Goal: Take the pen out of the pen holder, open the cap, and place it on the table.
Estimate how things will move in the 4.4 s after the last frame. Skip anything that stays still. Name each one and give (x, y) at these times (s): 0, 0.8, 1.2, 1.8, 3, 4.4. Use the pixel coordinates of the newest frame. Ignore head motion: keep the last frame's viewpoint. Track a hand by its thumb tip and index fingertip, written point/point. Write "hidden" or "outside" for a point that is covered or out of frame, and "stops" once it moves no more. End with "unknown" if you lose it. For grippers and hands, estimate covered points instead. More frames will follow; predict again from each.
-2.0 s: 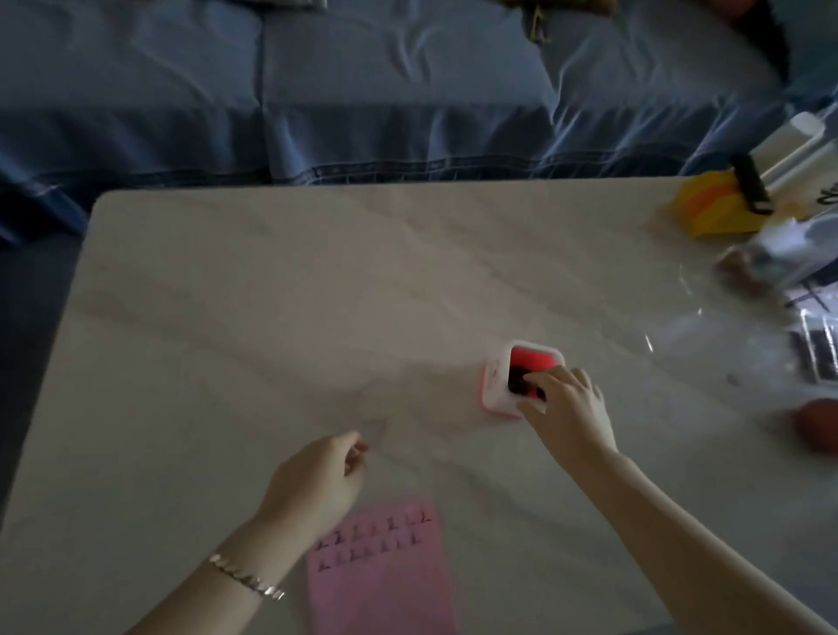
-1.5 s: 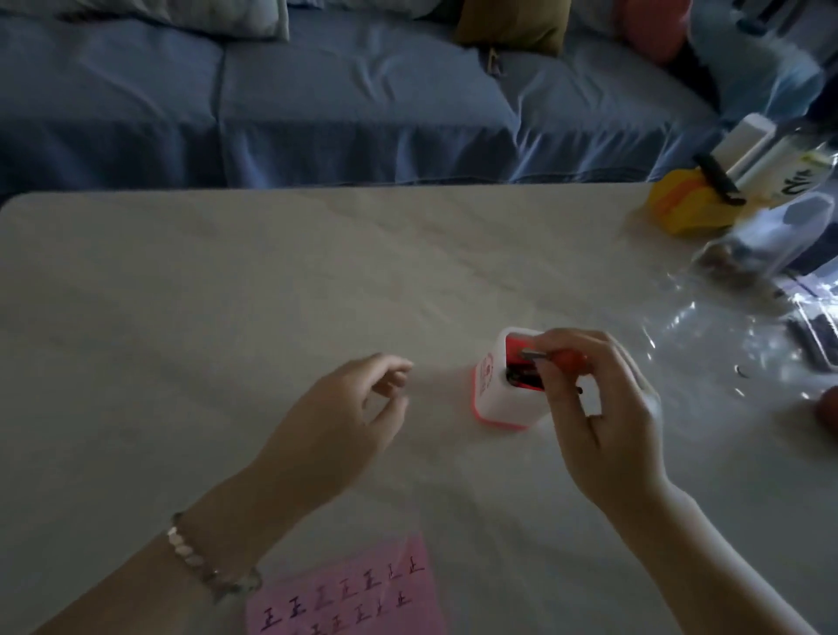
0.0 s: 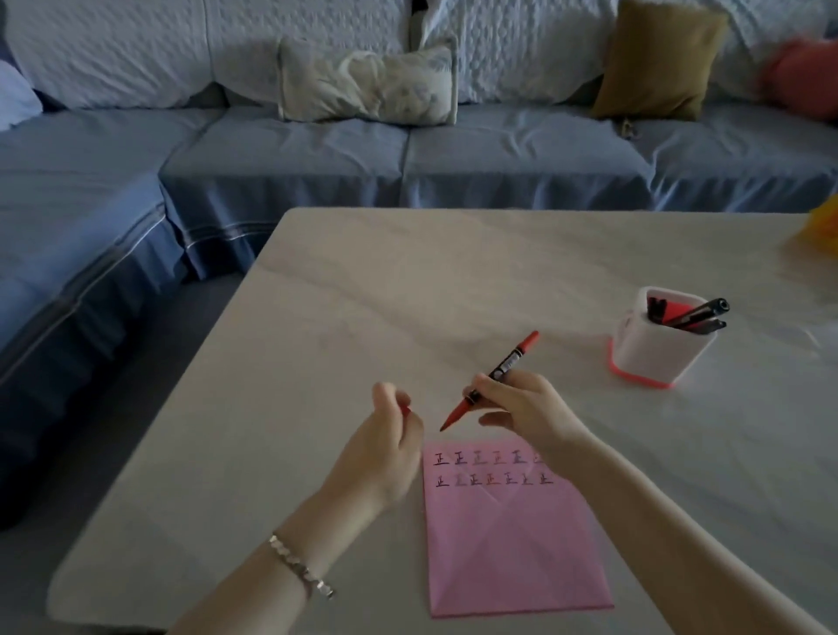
red twin-tip marker: (491, 380) (394, 384) (403, 377) stops
red marker cap: (405, 411) (369, 390) (368, 394) stops
thin black marker: hidden (540, 293) hidden hidden (482, 409) (355, 410)
left hand: (412, 400)/(407, 401) (375, 386)/(375, 386) (397, 382)/(390, 372) (462, 392)/(478, 394) (455, 422)/(456, 446) (346, 426)/(339, 422)
right hand: (470, 376)/(464, 390) (405, 386)/(413, 379) (592, 377)/(581, 369) (687, 292)/(682, 298) (451, 415)/(444, 432) (473, 407)/(478, 405)

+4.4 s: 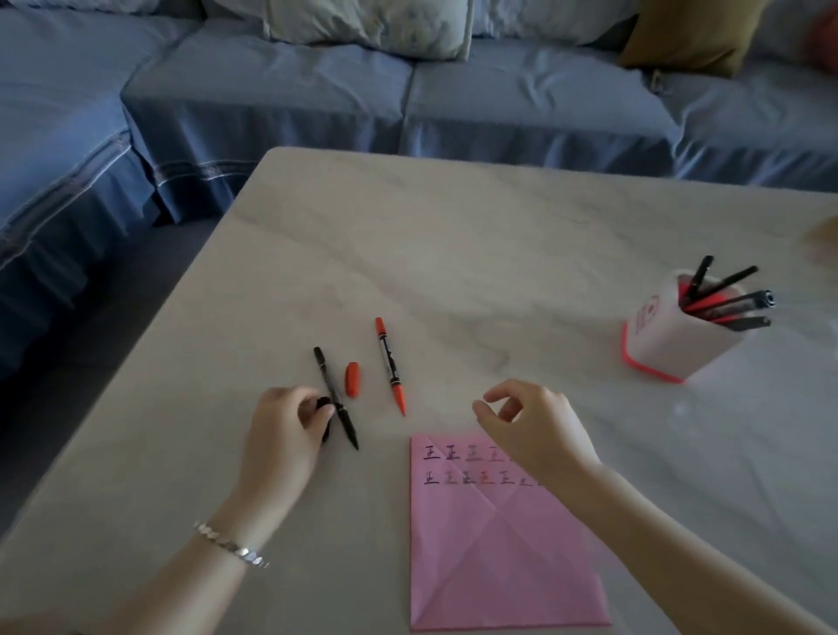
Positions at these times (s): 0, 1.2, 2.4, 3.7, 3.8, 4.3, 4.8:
gray pen: hidden (791, 311) (605, 396) (525, 347) stops
thin black marker: hidden hidden hidden hidden hidden (789, 292) (630, 386)
left hand: (327, 407)/(319, 402) (543, 389)/(561, 397) (535, 443)/(534, 415) (439, 370)/(434, 372) (442, 364)/(437, 357) (513, 360)/(520, 337) (566, 405)/(568, 405)
right hand: (473, 397)/(478, 394) (780, 296)/(773, 299) (529, 400)/(519, 422) (672, 360)/(670, 348) (742, 328)/(756, 308) (783, 283)/(777, 282) (589, 376)/(587, 373)

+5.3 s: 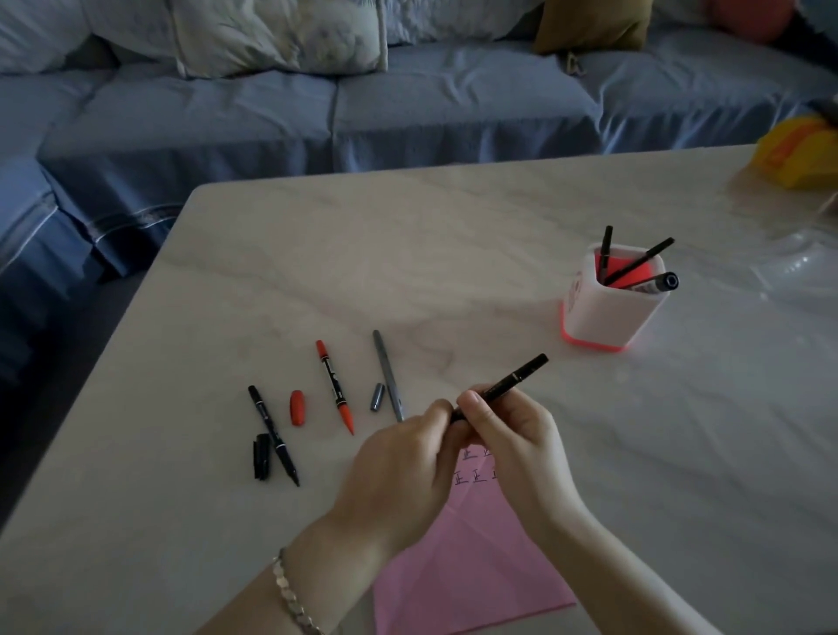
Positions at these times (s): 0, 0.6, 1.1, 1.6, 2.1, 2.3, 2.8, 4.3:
thin black marker: (498, 389) (505, 370) (437, 374) (448, 369) stops
slim black marker cap: hidden (368, 426) (376, 399) (425, 373) (428, 386) stops
thick black labeled marker: (651, 284) (651, 284) (651, 284) (651, 284) (666, 270) (640, 266) (511, 402) (531, 354)
left hand: (478, 421)/(470, 423) (370, 415)/(374, 417) (386, 392)/(384, 383) (421, 366)/(417, 373) (448, 370)/(457, 349) (490, 377)/(486, 323) (478, 435)/(481, 456) (410, 445)/(417, 425)
right hand: (459, 391)/(450, 406) (494, 367)/(485, 364) (429, 371)/(440, 368) (628, 319)/(637, 293) (665, 259)/(666, 254) (647, 266)/(646, 252) (518, 348)/(514, 377) (512, 349)/(517, 348)

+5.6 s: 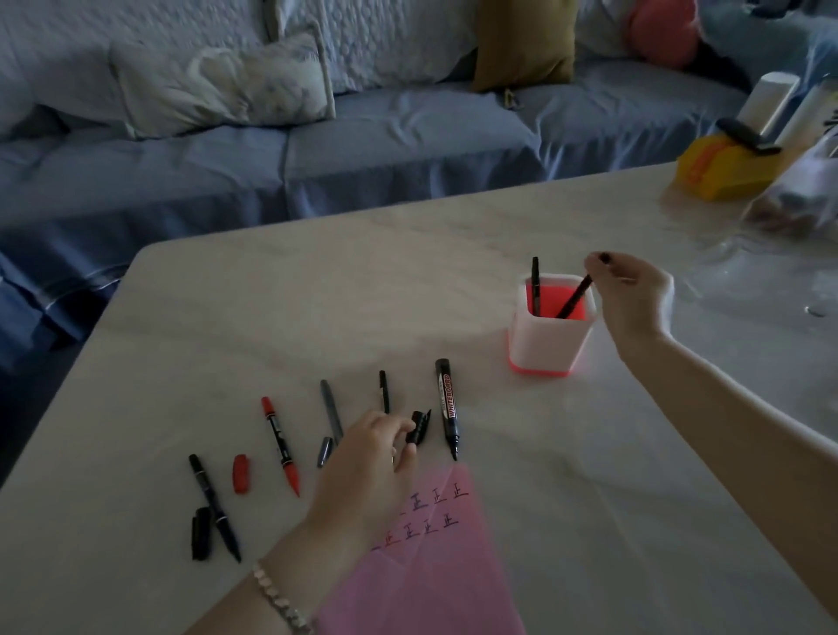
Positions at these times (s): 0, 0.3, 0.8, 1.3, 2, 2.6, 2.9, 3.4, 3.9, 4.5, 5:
thin black marker: (581, 289) (539, 335) (480, 415) (477, 426) (522, 394) (509, 411) stops
slim black marker cap: hidden hidden hidden hidden (366, 471) (424, 446) (449, 435) (484, 420) stops
thin black marker: (536, 288) (536, 288) (536, 288) (536, 288) (536, 288) (536, 288) (536, 288) (538, 281) (461, 433) (445, 491) (429, 474)
left hand: (413, 426)/(420, 407) (457, 430)/(444, 364) (449, 453)/(461, 465) (453, 463)/(469, 489) (381, 457)/(390, 451) (492, 389)/(489, 386) (488, 384)/(480, 373) (411, 401)/(416, 380) (415, 466)/(418, 467) (412, 521)/(419, 547) (318, 527)/(318, 538)
right hand: (591, 255)/(590, 250) (571, 299)/(571, 296) (429, 419)/(423, 444) (433, 430)/(433, 462) (509, 397)/(515, 414) (539, 388)/(543, 390) (551, 280)/(551, 267) (533, 259)/(532, 255) (467, 407)/(453, 424) (411, 468)/(424, 516) (409, 449)/(405, 488)

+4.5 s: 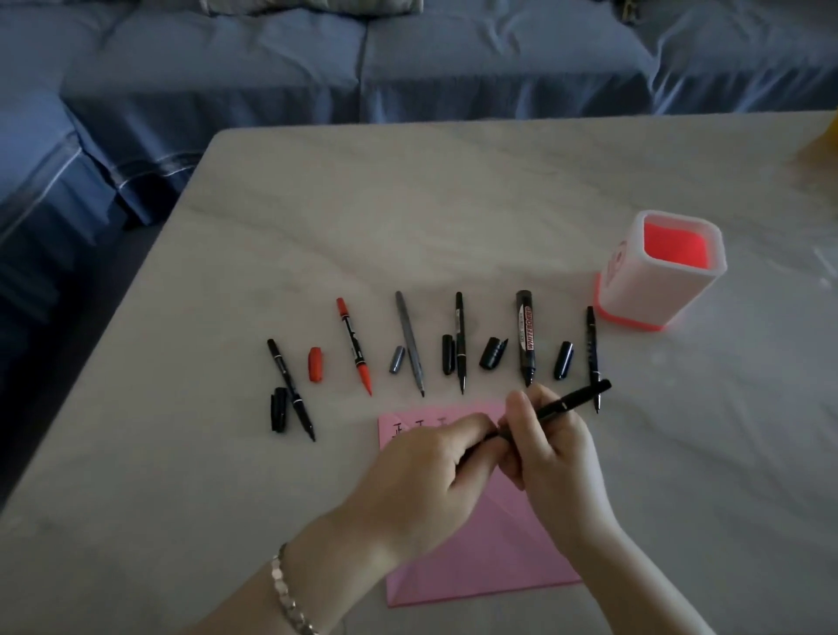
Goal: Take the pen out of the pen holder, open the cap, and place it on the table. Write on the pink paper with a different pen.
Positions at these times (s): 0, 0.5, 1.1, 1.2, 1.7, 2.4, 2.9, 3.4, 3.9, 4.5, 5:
thin black marker: (540, 415) (523, 397) (535, 449) (558, 461) (566, 474) (567, 478) (493, 461) (479, 474) (467, 475) stops
slim black marker cap: hidden (377, 443) (234, 449) (213, 450) stops
left hand: (511, 436)/(511, 461) (411, 423)/(405, 433) (252, 443)/(251, 413) (324, 474)/(324, 435) (397, 485)/(398, 441) (406, 533)/(399, 492) (408, 527)/(405, 494) (396, 540)/(404, 500) (398, 542)/(408, 510) stops
right hand: (508, 387)/(520, 434) (506, 369)/(502, 404) (497, 432)/(476, 430) (518, 432)/(499, 428) (529, 497)/(528, 446) (532, 502)/(527, 451) (455, 418)/(439, 428) (426, 447)/(440, 482) (414, 451)/(426, 486) stops

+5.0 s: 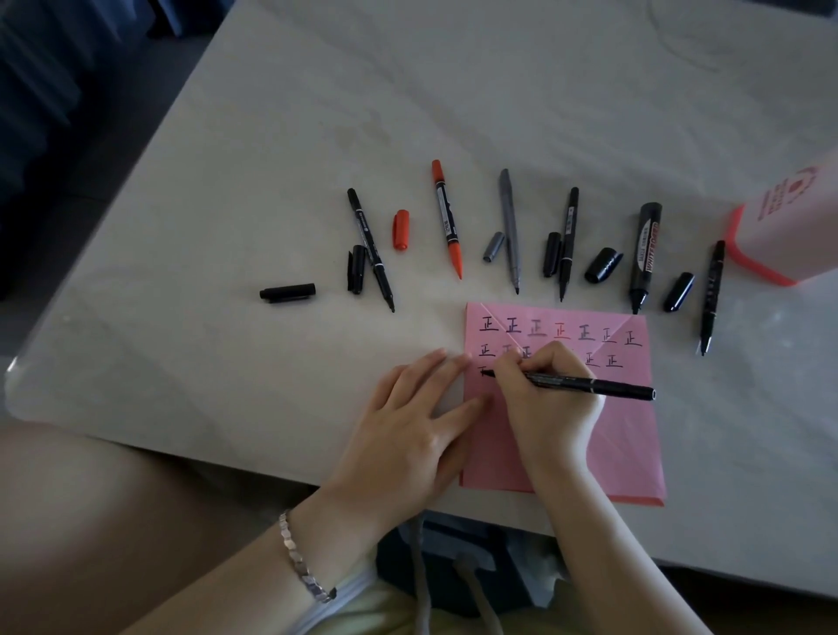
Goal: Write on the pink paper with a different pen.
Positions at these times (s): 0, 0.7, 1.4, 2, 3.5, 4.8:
thin black marker: (371, 249) (371, 249) (371, 249) (371, 249) (617, 379) (598, 386)
thin black marker: (568, 382) (585, 385) (389, 284) (340, 286) stops
left hand: (472, 431)/(479, 399) (471, 431)/(478, 401) (296, 315)/(309, 294) (265, 332)/(282, 314) (491, 436)/(498, 399) (489, 433)/(498, 396)
right hand: (505, 347)/(522, 384) (524, 351)/(533, 379) (381, 260)/(357, 241) (386, 252)/(392, 232) (537, 331)/(548, 370) (537, 345)/(543, 384)

